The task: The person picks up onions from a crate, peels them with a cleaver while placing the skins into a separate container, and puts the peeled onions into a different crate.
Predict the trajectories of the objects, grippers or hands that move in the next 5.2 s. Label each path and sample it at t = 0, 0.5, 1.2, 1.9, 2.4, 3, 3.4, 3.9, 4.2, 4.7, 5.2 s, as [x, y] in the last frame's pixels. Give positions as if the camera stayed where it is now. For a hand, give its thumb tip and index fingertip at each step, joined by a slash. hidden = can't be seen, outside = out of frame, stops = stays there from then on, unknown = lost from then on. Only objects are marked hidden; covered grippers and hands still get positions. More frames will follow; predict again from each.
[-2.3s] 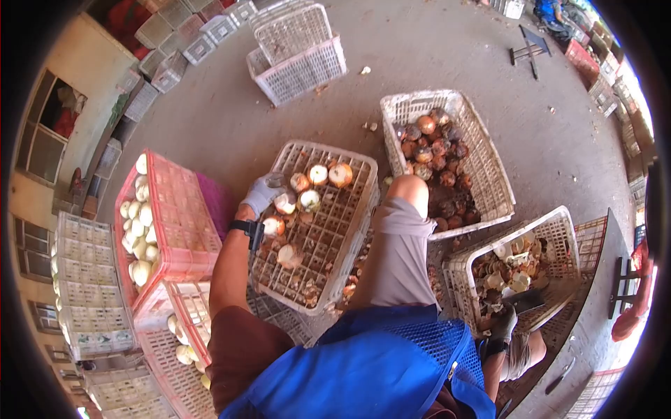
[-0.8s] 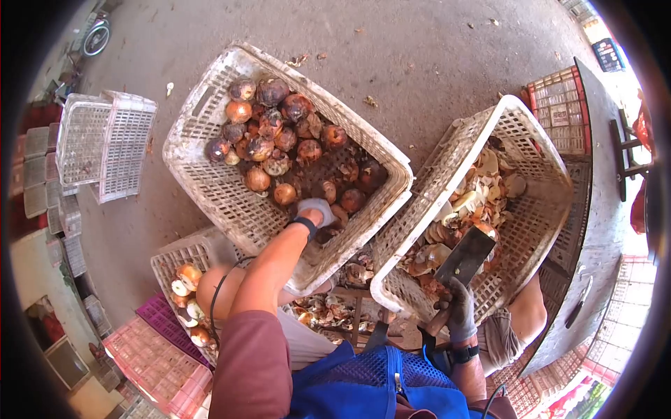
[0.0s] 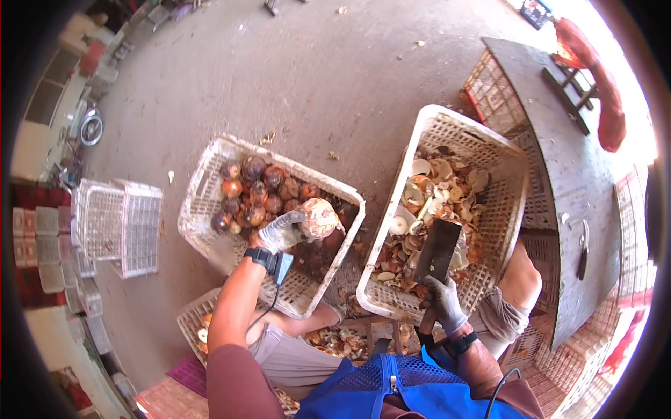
steel cleaver: [438, 251] [406, 332] [467, 261] [488, 320] [429, 385] [484, 276] [462, 300] [452, 325] [465, 306] [472, 318] [452, 346]
large onion: [318, 218] [421, 272] [431, 307] [454, 327] [422, 320] [430, 305] [442, 309] [426, 311] [424, 305] [435, 338] [444, 316]
left hand: [301, 214]/[318, 209] [393, 310]/[404, 275] [418, 333]/[427, 288] [442, 359]/[446, 298] [408, 345]/[417, 299] [425, 322]/[426, 282] [429, 326]/[440, 284] [417, 318]/[426, 289] [423, 313]/[425, 286] [432, 358]/[442, 298] [413, 324]/[445, 308]
right hand: [428, 277]/[429, 278] [441, 334]/[454, 314] [463, 298]/[462, 286] [463, 344]/[481, 314] [457, 364]/[468, 355] [475, 311]/[478, 299] [445, 331]/[454, 313] [451, 352]/[460, 328] [458, 338]/[467, 314] [461, 342]/[473, 316] [447, 349]/[467, 326]

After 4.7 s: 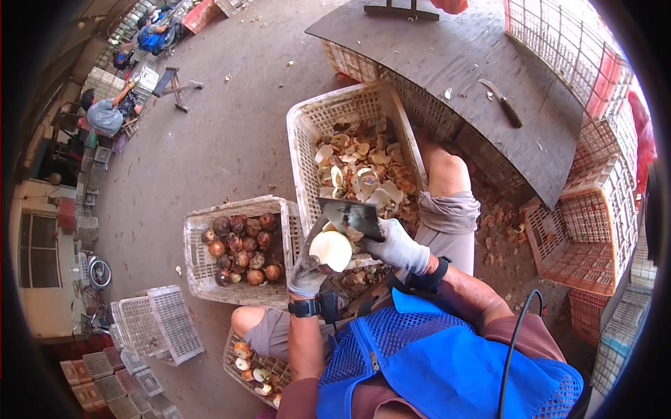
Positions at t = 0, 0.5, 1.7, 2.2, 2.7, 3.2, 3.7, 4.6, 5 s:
steel cleaver: [349, 218] [349, 249] [329, 243] [338, 224] [350, 244] [362, 209] [324, 282] [334, 295] [324, 273]
large onion: [330, 249] [333, 230] [323, 228] [323, 232] [320, 233] [312, 226] [317, 233] [310, 234] [312, 239]
left hand: [318, 260]/[328, 220] [300, 244]/[334, 225] [321, 246]/[318, 226] [321, 242]/[308, 214] [323, 247]/[310, 217] [297, 239]/[310, 218] [304, 242]/[319, 228] [288, 251]/[326, 232] [296, 260]/[317, 245]
right hand: [359, 243]/[349, 216] [351, 255]/[346, 225] [354, 249]/[338, 209] [351, 240]/[341, 207] [353, 243]/[352, 204] [357, 238]/[358, 209] [355, 266]/[338, 232] [357, 263]/[340, 245] [356, 247]/[342, 229]

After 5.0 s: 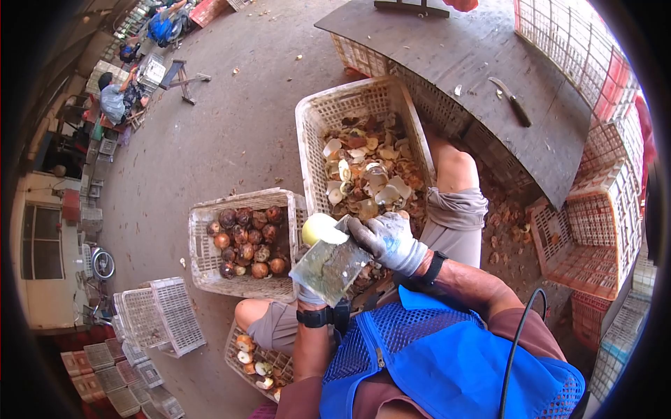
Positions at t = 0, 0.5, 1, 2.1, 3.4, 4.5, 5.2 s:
steel cleaver: [331, 266] [361, 203] [329, 302] [374, 211] [376, 214] [355, 202] [347, 190]
large onion: [320, 231] [307, 237] [286, 241] outside hidden hidden hidden
dark-skinned onion: hidden hidden hidden hidden hidden [291, 225] [246, 201]
left hand: [303, 252]/[325, 238] [285, 259]/[299, 223] [275, 260]/[305, 235] outside [226, 360]/[214, 356] [300, 240]/[301, 230] [232, 207]/[249, 192]
right hand: [365, 241]/[351, 222] [375, 216]/[373, 206] [358, 280]/[344, 254] [367, 219]/[371, 222] [374, 223]/[372, 230] [358, 218]/[359, 220] [347, 217]/[349, 215]

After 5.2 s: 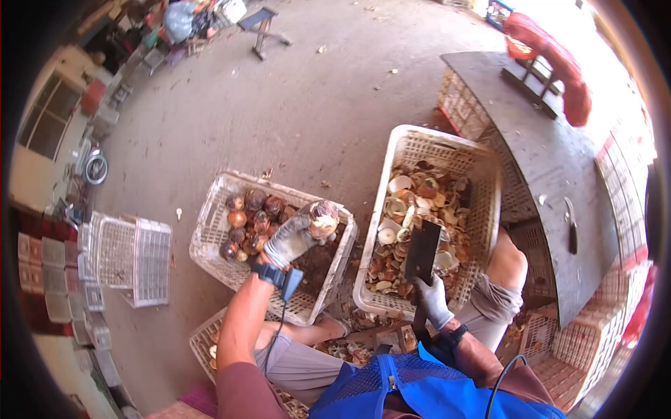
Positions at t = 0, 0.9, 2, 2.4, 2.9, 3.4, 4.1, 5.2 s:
steel cleaver: [424, 250] [443, 261] [405, 358] [398, 367] [406, 338] [402, 312] [433, 264] [465, 316]
dark-skinned onion: [323, 218] [405, 294] [405, 295] [397, 299] [384, 279] [394, 294] [388, 282] [429, 325]
left hand: [306, 218]/[327, 206] [410, 314]/[405, 279] [358, 319]/[402, 318] [363, 323]/[398, 318] [371, 304]/[378, 280] [385, 315]/[380, 284] [376, 302]/[374, 278] [419, 347]/[424, 304]
right hand: [413, 277]/[413, 273] [458, 287]/[459, 277] [435, 352]/[448, 333] [431, 355]/[438, 337] [435, 341]/[441, 326] [431, 332]/[436, 311] [435, 299]/[440, 281] [446, 330]/[458, 308]

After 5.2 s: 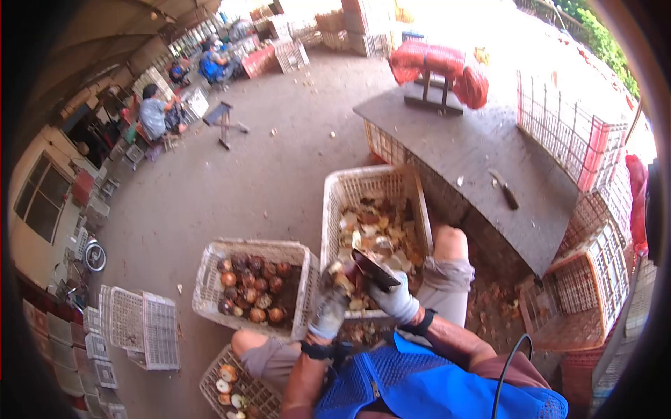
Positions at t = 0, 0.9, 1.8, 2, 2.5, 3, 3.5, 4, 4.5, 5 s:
steel cleaver: [374, 269] [345, 283] [355, 274] [343, 297] [355, 274] [353, 276] [362, 254] [363, 291] [360, 296] [361, 306]
dark-skinned onion: [342, 278] [332, 273] [333, 271] [337, 276] [331, 282] [338, 283] [346, 294] [347, 301] [349, 310] [344, 314]
left hand: [336, 292]/[336, 266] [343, 283]/[339, 266] [323, 283]/[332, 266] [333, 295]/[333, 280] [330, 288]/[331, 275] [332, 282]/[337, 272] [343, 297]/[343, 272] [339, 305]/[347, 266] [340, 310]/[357, 275] [336, 316]/[354, 279]
right hand: [363, 283]/[365, 264] [369, 287]/[365, 275] [357, 295]/[357, 278] [358, 304]/[355, 280] [364, 303]/[358, 288] [367, 296]/[361, 273] [370, 278]/[369, 254] [371, 300]/[360, 276] [365, 305]/[350, 289] [368, 315]/[354, 291]

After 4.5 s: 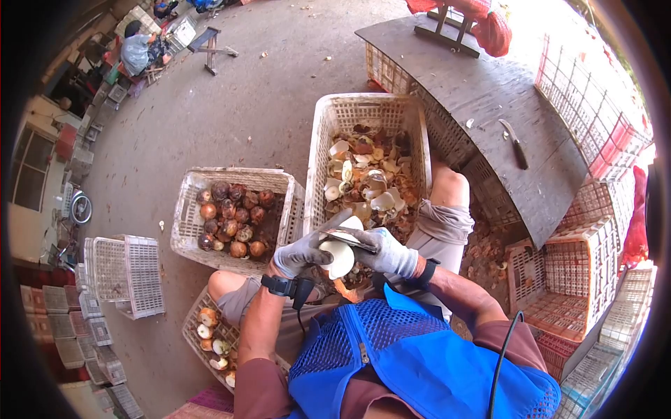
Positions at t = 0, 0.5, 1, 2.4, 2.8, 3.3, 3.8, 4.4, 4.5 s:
steel cleaver: [349, 240] [351, 254] [339, 242] [341, 237] [347, 236] [364, 245] [380, 230] [391, 167] [404, 173]
dark-skinned onion: [335, 258] [330, 261] [327, 263] [321, 241] [324, 240] [326, 239] [332, 220] [322, 238] [311, 239]
left hand: [326, 259]/[347, 214] [320, 265]/[343, 218] [318, 251]/[338, 220] [316, 240]/[320, 211] [323, 241]/[321, 210] [318, 241]/[320, 201] [340, 222]/[321, 200] [327, 252]/[310, 204] [310, 253]/[312, 220]
right hand: [354, 251]/[339, 231] [358, 265]/[343, 235] [352, 263]/[334, 238] [345, 252]/[342, 215] [347, 254]/[348, 215] [346, 243]/[341, 219] [350, 233]/[349, 215] [372, 192]/[372, 193] [382, 193]/[383, 193]

